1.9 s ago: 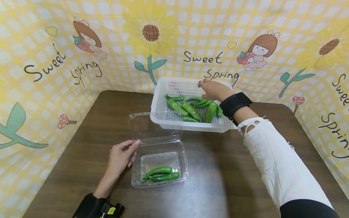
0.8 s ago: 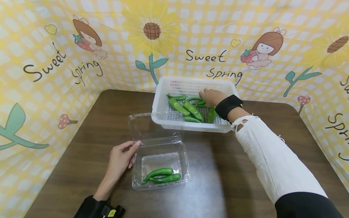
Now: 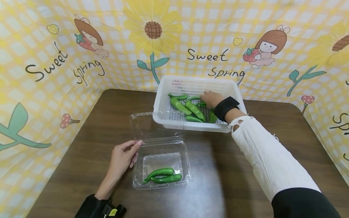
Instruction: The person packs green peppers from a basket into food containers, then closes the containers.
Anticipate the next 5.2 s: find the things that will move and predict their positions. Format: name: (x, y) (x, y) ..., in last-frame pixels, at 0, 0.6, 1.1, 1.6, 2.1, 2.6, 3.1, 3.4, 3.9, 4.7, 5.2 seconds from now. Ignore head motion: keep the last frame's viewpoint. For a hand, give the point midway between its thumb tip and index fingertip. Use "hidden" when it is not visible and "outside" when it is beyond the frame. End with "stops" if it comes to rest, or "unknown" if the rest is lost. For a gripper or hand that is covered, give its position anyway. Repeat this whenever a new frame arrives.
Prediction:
right hand: (200, 103) (200, 102) (200, 102) (199, 101) (199, 100) (200, 100) (202, 100) (202, 102) (204, 104) (203, 109) (203, 110)

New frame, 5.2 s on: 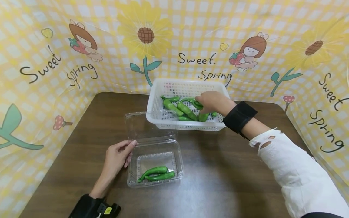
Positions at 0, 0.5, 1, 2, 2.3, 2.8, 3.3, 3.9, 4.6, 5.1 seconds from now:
pair of slim green peppers: (198, 105) (199, 108) (201, 110) (197, 120) (191, 125) (183, 133) (174, 138) (167, 145) (158, 155) (154, 160)
right hand: (194, 110) (194, 112) (197, 113) (193, 123) (187, 128) (179, 135) (170, 140) (164, 147) (155, 155) (151, 161)

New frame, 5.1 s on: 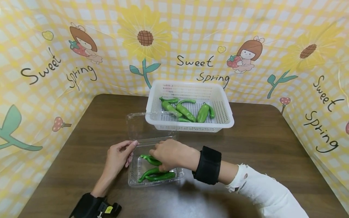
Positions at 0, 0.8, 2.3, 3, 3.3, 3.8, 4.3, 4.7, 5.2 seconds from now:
right hand: (150, 162) (148, 163) (149, 158) (149, 158) (149, 158) (150, 156) (152, 152) (158, 141) (180, 108)

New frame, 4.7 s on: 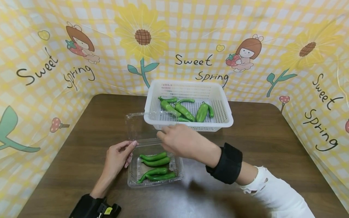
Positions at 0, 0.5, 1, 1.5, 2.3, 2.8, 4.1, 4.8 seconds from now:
right hand: (157, 141) (179, 107) (193, 94) (200, 97) (202, 103) (203, 102) (203, 107) (202, 109)

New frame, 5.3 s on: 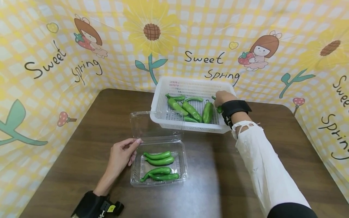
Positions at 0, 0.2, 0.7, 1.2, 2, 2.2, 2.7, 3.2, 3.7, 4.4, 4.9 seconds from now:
curved green pepper: (218, 105) (218, 104) (218, 101) (217, 100) (218, 103) (217, 106) (215, 112) (209, 123) (196, 131) (174, 148) (165, 157)
right hand: (212, 104) (212, 103) (210, 100) (211, 102) (210, 103) (209, 106) (208, 113) (203, 124) (191, 135) (172, 151) (164, 159)

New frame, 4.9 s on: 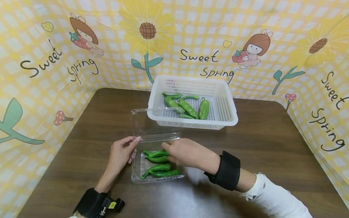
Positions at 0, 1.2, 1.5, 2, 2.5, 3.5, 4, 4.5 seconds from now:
curved green pepper: (162, 154) (158, 164) (158, 164) (161, 164) stops
right hand: (162, 155) (155, 162) (155, 161) (157, 143) (168, 111) (183, 82) (183, 85) (186, 92)

